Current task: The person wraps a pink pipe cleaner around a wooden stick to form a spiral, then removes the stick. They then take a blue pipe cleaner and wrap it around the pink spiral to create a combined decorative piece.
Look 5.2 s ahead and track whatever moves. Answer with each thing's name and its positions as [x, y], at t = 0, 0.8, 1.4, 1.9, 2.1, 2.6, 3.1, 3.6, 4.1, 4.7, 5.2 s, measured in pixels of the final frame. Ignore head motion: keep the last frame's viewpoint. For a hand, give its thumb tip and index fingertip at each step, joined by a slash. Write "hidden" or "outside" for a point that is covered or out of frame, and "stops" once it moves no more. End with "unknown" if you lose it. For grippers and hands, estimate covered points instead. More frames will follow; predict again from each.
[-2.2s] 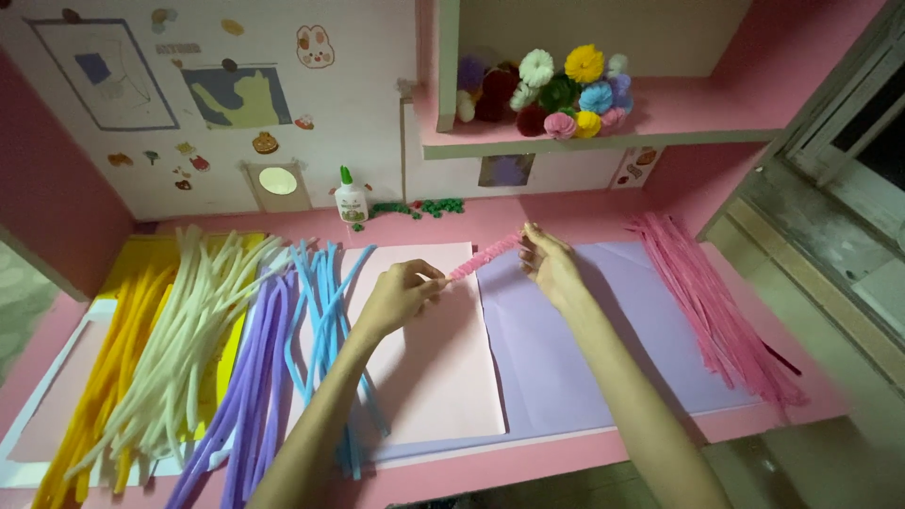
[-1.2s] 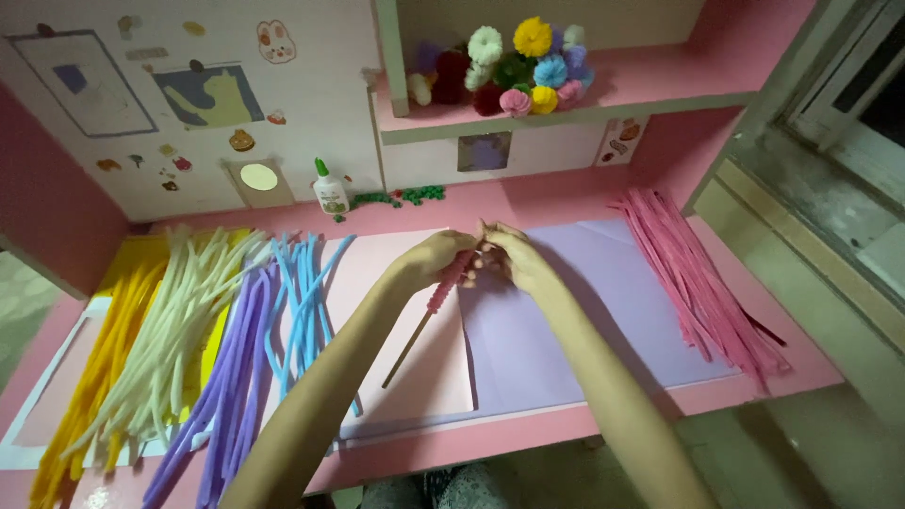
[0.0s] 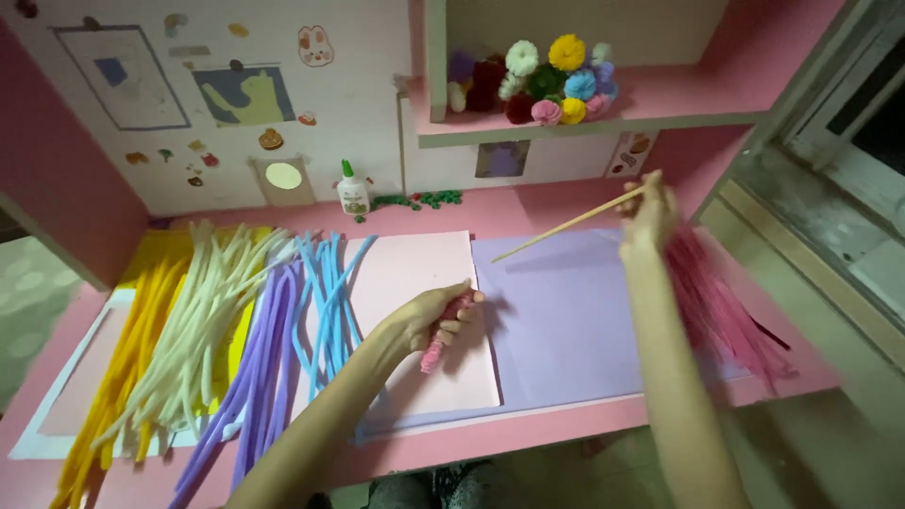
pink pipe cleaner spiral: [445, 332] [433, 314] [447, 307] [469, 287] [475, 293] [478, 298] [454, 271] [454, 271] [462, 267] stops
thin wooden stick: [571, 223] [644, 295] stops
left hand: [469, 282]/[477, 298] [435, 260]/[463, 278] [443, 268]/[454, 268] [470, 245]/[471, 234] [467, 256]/[467, 252] [413, 260]/[417, 246] [336, 295]/[341, 274] [276, 319]/[260, 317] [261, 298]/[249, 308] [184, 305]/[177, 305] [170, 290]/[149, 291]
right hand: [659, 170]/[647, 178] [669, 342]/[682, 343] [570, 295]/[571, 284] [478, 240]/[456, 289] [481, 236]/[459, 274] [476, 249]/[474, 280] [452, 236]/[434, 250] [461, 235]/[432, 249] [474, 229]/[440, 246] [475, 227]/[448, 240] [477, 228]/[450, 243]

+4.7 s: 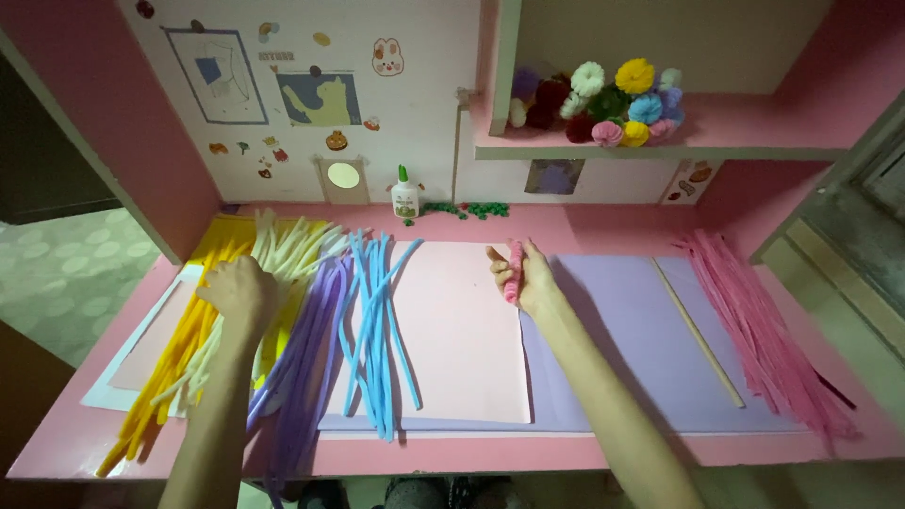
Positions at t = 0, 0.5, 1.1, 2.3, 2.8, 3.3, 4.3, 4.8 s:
light blue pipe cleaner: hidden hidden hidden [442, 355] [445, 346] [426, 350] [486, 380] [485, 381]
left hand: [254, 278]/[248, 277] [244, 263]/[228, 262] [206, 272]/[198, 269] [470, 327]/[462, 329] [474, 304]/[472, 315] [460, 314]/[458, 326] [494, 365]/[490, 376] [495, 364]/[492, 374]
right hand: [526, 237]/[498, 247] [529, 239]/[501, 250] [533, 235]/[518, 246] [543, 238]/[525, 252] [497, 234]/[495, 248] [497, 244]/[492, 251] [542, 235]/[530, 243] [540, 235]/[528, 243]

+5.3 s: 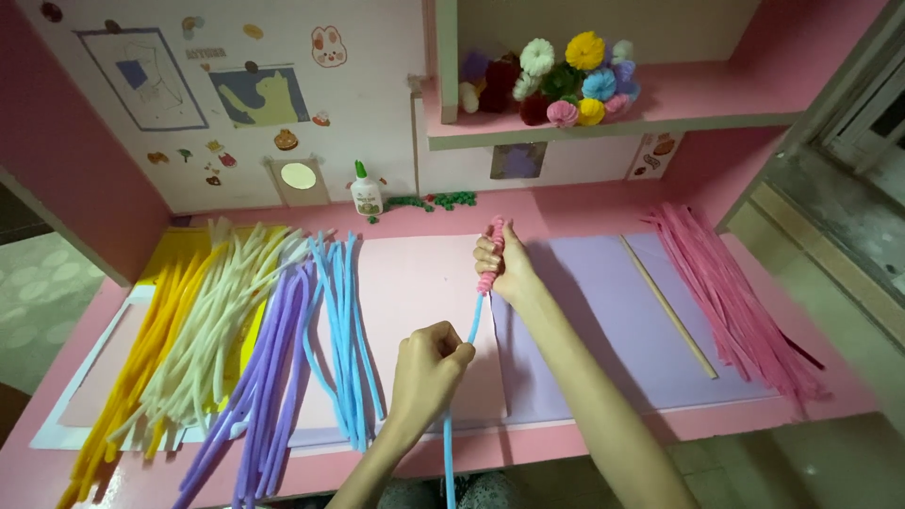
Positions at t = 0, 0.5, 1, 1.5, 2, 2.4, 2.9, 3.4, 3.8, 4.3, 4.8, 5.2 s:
pink pipe cleaner spiral: [491, 256] [489, 260] [493, 256] [488, 257] [485, 257] [499, 257] [496, 262] [480, 273] [498, 272] [497, 271] [486, 271] [485, 269]
light blue pipe cleaner: [455, 379] [458, 382] [464, 380] [463, 368] [477, 364] [469, 355] [476, 355] [471, 357] [488, 358] stops
left hand: [465, 355]/[459, 367] [467, 363]/[462, 373] [473, 355]/[462, 366] [471, 344]/[470, 349] [484, 332]/[479, 338] [479, 335]/[473, 342] [479, 339]/[476, 344] [473, 324]/[467, 331] [491, 339]/[481, 352] [480, 339]/[482, 348] [482, 336]/[484, 345] [478, 330]/[487, 337]
right hand: [508, 216]/[491, 234] [498, 222]/[479, 237] [507, 216]/[486, 233] [503, 218]/[478, 233] [502, 219]/[476, 235] [525, 210]/[494, 223] [517, 219]/[495, 228] [491, 228]/[472, 239] [511, 216]/[493, 225] [500, 218]/[492, 228] [488, 221]/[479, 234] [483, 221]/[474, 235]

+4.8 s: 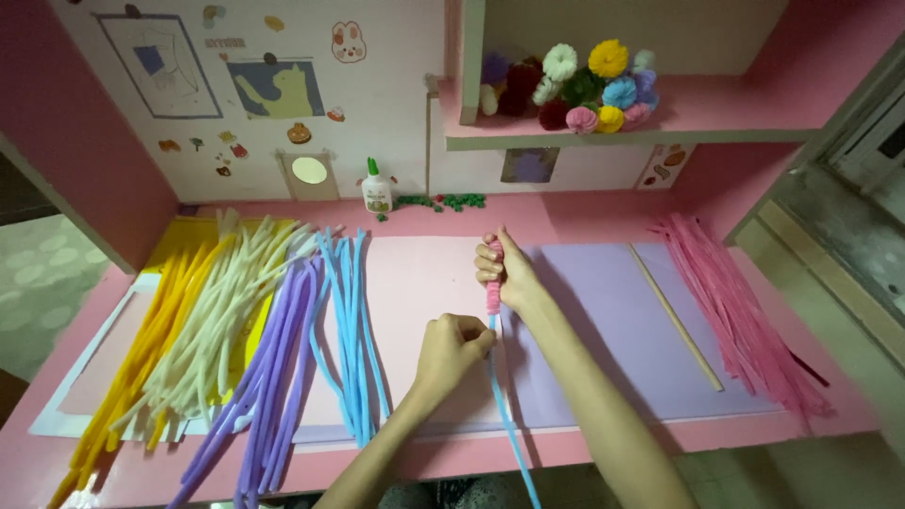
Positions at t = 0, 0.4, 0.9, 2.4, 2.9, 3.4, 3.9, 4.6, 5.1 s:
pink pipe cleaner spiral: [493, 274] [493, 272] [484, 276] [483, 280] [514, 265] [508, 271] [497, 272] [507, 267] [482, 261]
light blue pipe cleaner: [492, 365] [492, 361] [487, 344] [477, 315] [503, 298] [502, 303] [486, 304] [505, 287] [477, 282]
left hand: [490, 339]/[491, 348] [487, 333]/[495, 341] [482, 320]/[487, 332] [482, 321]/[487, 350] [501, 336]/[497, 349] [483, 328]/[496, 312] [470, 328]/[467, 334] [475, 310]/[503, 311] [462, 262]/[469, 261]
right hand: [498, 224]/[489, 237] [494, 224]/[484, 238] [487, 228]/[474, 246] [494, 234]/[476, 251] [537, 225]/[517, 236] [527, 225]/[506, 239] [515, 226]/[493, 243] [509, 230]/[497, 234] [481, 229]/[475, 239]

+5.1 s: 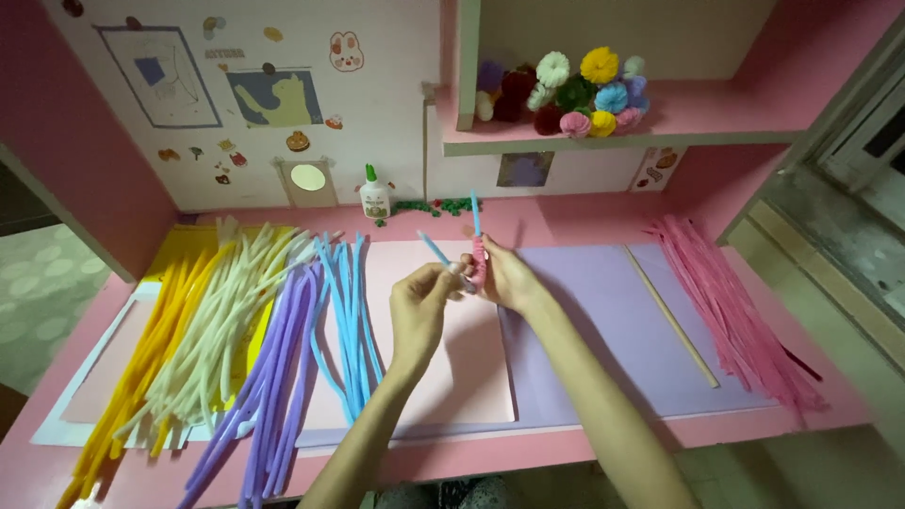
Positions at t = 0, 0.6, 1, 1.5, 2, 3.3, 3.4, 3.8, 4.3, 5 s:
pink pipe cleaner spiral: [479, 263] [479, 274] [482, 279] [485, 280] [479, 285] [470, 270] [472, 269] [471, 273] [466, 271] [463, 259]
light blue pipe cleaner: [475, 283] [465, 290] [467, 289] [467, 300] [464, 301] [453, 289] stops
left hand: [460, 263]/[467, 263] [430, 252]/[444, 236] [432, 272]/[436, 269] [434, 277]/[441, 274] [438, 280]/[449, 275] [412, 276]/[422, 268] [413, 273]/[422, 268] [418, 274]/[428, 268] [422, 271]/[429, 271] [418, 268]/[420, 264]
right hand: [479, 231]/[472, 241] [469, 230]/[462, 255] [465, 249]/[464, 252] [473, 231]/[465, 256] [455, 248]/[458, 271] [464, 252]/[454, 248] [467, 250]/[457, 248] [461, 254]/[451, 252] [455, 259]/[447, 254] [448, 264]/[453, 242]

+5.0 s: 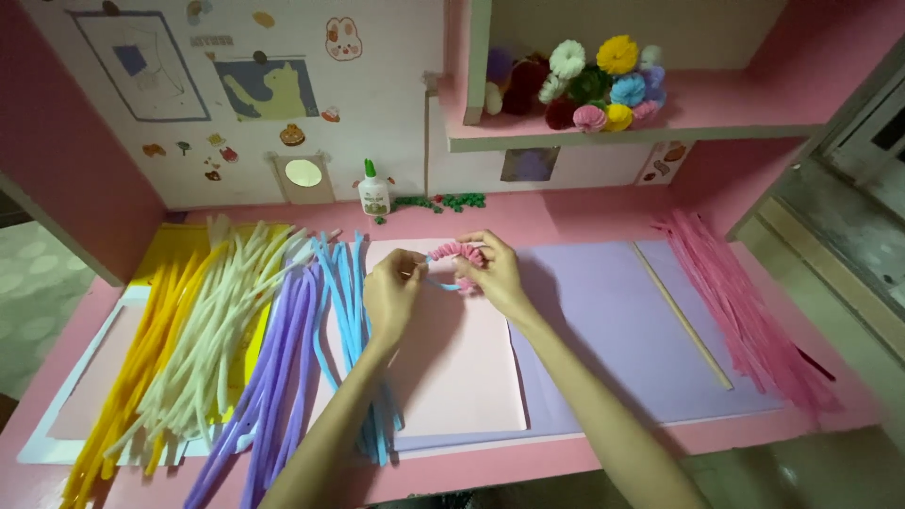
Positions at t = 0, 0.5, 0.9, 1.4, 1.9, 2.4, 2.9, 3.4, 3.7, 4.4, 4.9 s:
pink pipe cleaner spiral: [468, 257] [466, 262] [468, 258] [464, 256] [458, 255] [459, 263] [460, 259] [461, 265] [458, 273] [452, 253] [454, 254]
right hand: [453, 263]/[458, 240] [456, 261]/[450, 249] [459, 252]/[457, 239] [458, 252]/[469, 246] [455, 252]/[461, 241] [453, 261]/[455, 245] [456, 257]/[464, 245] [456, 270]/[457, 253] [454, 279]/[456, 259] [458, 255]/[460, 244] [456, 256]/[457, 249]

